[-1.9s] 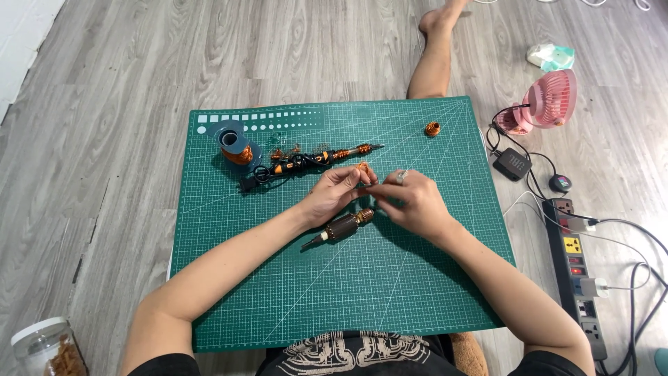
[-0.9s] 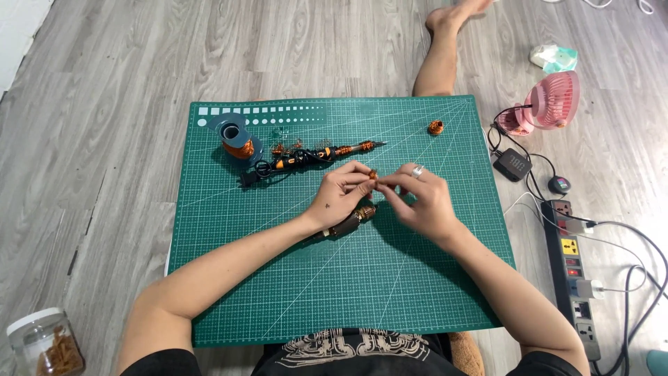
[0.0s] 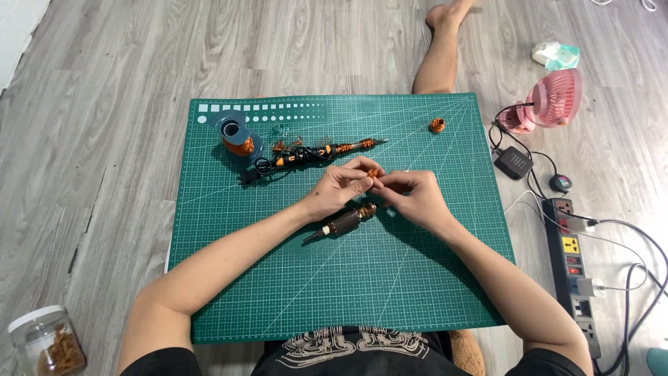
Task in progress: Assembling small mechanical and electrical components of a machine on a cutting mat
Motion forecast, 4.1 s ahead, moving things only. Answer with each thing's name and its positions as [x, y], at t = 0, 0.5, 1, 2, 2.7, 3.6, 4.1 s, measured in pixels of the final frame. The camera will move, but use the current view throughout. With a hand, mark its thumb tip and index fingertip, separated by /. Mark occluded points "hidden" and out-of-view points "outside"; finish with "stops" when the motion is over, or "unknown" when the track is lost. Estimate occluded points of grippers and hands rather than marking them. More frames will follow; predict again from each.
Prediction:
right hand: [378, 191]/[374, 187] [392, 173]/[393, 171] [390, 168]/[390, 171] [388, 175]/[386, 174] [387, 178]/[382, 177] [379, 180]/[379, 171] [378, 184]/[372, 181]

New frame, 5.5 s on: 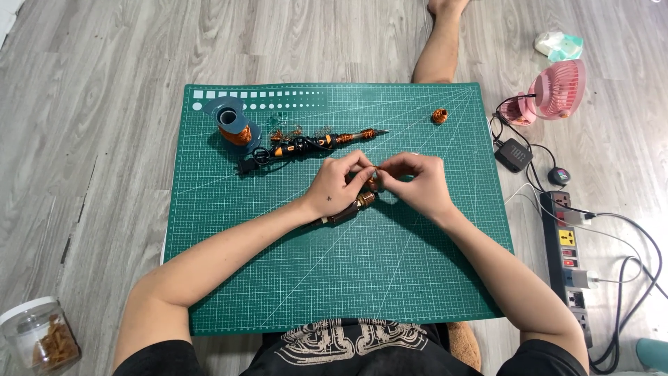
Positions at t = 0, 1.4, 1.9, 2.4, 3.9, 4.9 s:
left hand: [372, 169]/[373, 176] [363, 154]/[365, 162] [365, 158]/[366, 165] [368, 158]/[370, 166] [372, 163]/[374, 171] [370, 166]/[371, 170]
right hand: [378, 176]/[381, 168] [374, 181]/[372, 180] [373, 183]/[369, 185] [378, 169]/[376, 165] [374, 174]/[379, 159] [375, 173]/[380, 149]

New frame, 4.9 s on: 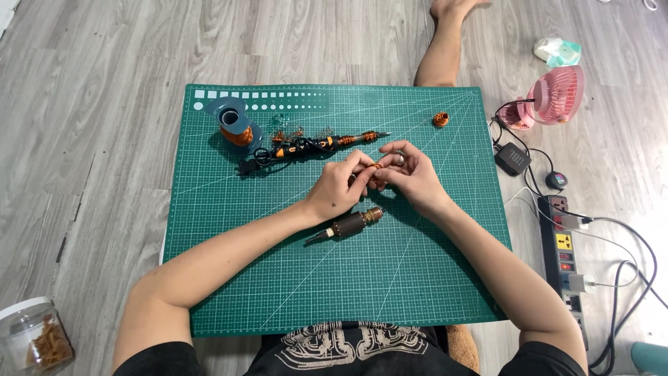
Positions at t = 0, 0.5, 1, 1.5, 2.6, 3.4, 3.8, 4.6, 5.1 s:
small copper wire coil: [377, 171] [377, 173] [371, 169] [373, 169] [377, 169] [374, 167] [365, 160] [376, 164] [379, 168]
left hand: [373, 167]/[374, 171] [373, 165]/[375, 170] [368, 162]/[369, 167] [370, 162]/[371, 167] [375, 164]/[376, 170] [370, 159]/[371, 166] [361, 153]/[363, 159] [376, 164]/[375, 169] [381, 177]/[377, 174]
right hand: [378, 174]/[383, 150] [380, 173]/[387, 154] [379, 174]/[386, 170] [375, 173]/[381, 175] [381, 173]/[382, 159] [384, 172]/[382, 162] [391, 174]/[376, 178] [385, 169]/[381, 160] [381, 171]/[384, 160]

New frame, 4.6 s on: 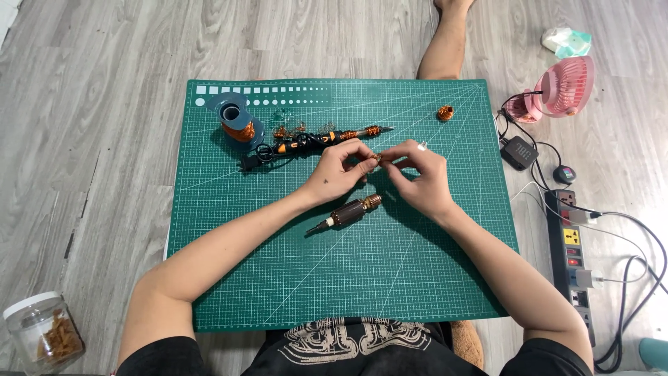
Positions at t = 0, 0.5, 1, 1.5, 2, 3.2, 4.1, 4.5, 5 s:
left hand: [376, 160]/[375, 165] [381, 172]/[377, 169] [376, 171]/[373, 166] [376, 177]/[374, 171] [380, 175]/[378, 171] [380, 174]/[377, 171] [382, 168]/[381, 165] stops
right hand: [385, 164]/[381, 155] [382, 167]/[385, 156] [391, 159]/[387, 141] [386, 172]/[379, 167] [391, 163]/[388, 162] [392, 153]/[389, 151] [386, 158]/[381, 162] stops

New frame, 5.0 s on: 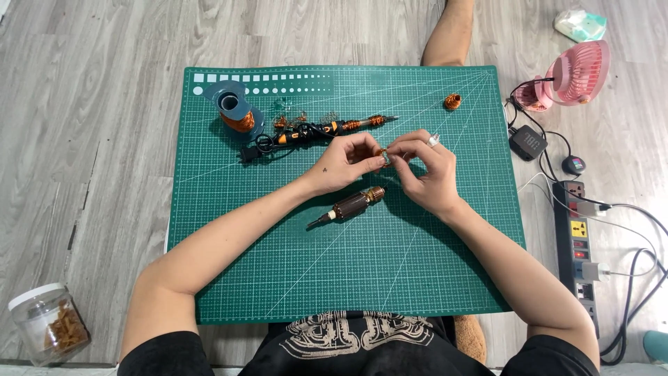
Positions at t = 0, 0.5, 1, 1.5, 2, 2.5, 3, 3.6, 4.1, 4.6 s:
left hand: [384, 160]/[382, 159] [387, 168]/[381, 163] [389, 172]/[383, 162] [388, 174]/[381, 165] [392, 171]/[385, 160] [384, 168]/[378, 159] [389, 171]/[381, 162] [391, 177]/[386, 159] [388, 165]/[384, 158] [380, 155]/[381, 150]
right hand: [392, 150]/[390, 152] [391, 155]/[388, 158] [392, 157]/[391, 156] [386, 162]/[394, 148] [390, 159]/[392, 143] [396, 161]/[383, 149] [387, 162]/[381, 154] [394, 158]/[392, 152] [392, 158]/[387, 154] [384, 165]/[382, 164]

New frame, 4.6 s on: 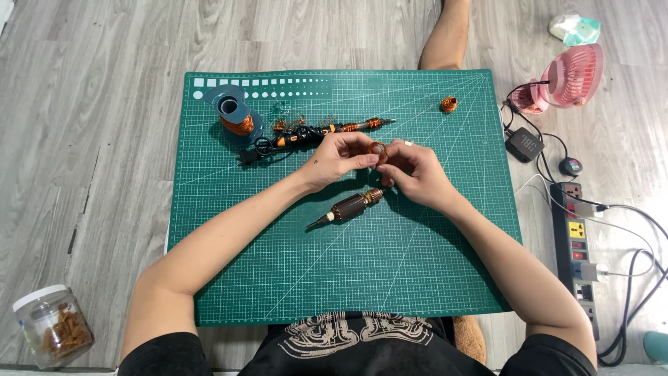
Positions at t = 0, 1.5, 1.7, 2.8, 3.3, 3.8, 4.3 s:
left hand: [378, 157]/[379, 152] [379, 161]/[383, 156] [377, 160]/[381, 154] [383, 165]/[382, 155] [383, 164]/[380, 157] [373, 152]/[375, 144] [371, 145]/[377, 134]
right hand: [381, 166]/[379, 166] [390, 151]/[390, 152] [387, 157]/[388, 144] [388, 161]/[383, 154] [390, 164]/[386, 164] [383, 166]/[380, 163] [388, 161]/[386, 160]

